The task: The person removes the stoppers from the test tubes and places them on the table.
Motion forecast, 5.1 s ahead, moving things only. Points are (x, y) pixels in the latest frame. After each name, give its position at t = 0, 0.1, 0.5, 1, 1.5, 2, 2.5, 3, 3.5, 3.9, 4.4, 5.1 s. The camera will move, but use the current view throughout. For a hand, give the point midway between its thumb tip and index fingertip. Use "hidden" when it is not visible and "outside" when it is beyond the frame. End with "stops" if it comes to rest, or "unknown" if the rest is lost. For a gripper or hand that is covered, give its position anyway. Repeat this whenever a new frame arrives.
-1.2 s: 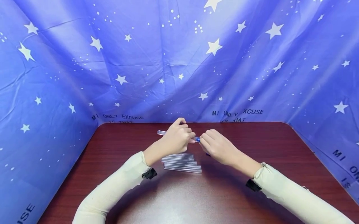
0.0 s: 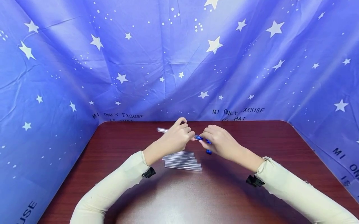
clear test tube: (177, 134) (177, 133) (178, 131) (178, 131) (177, 132) (177, 132) (179, 133) (178, 132) (177, 135) (177, 139) (177, 143) (177, 145)
blue stopper: (199, 138) (199, 138) (201, 137) (202, 137) (201, 135) (200, 135) (201, 134) (201, 134) (204, 136) (206, 142) (207, 139) (207, 139)
left hand: (196, 136) (197, 136) (199, 135) (199, 135) (199, 134) (199, 134) (199, 133) (197, 133) (196, 136) (196, 139) (196, 143) (195, 145)
right hand: (206, 140) (205, 141) (207, 141) (208, 140) (208, 138) (207, 136) (207, 134) (206, 133) (210, 136) (212, 143) (213, 149) (214, 152)

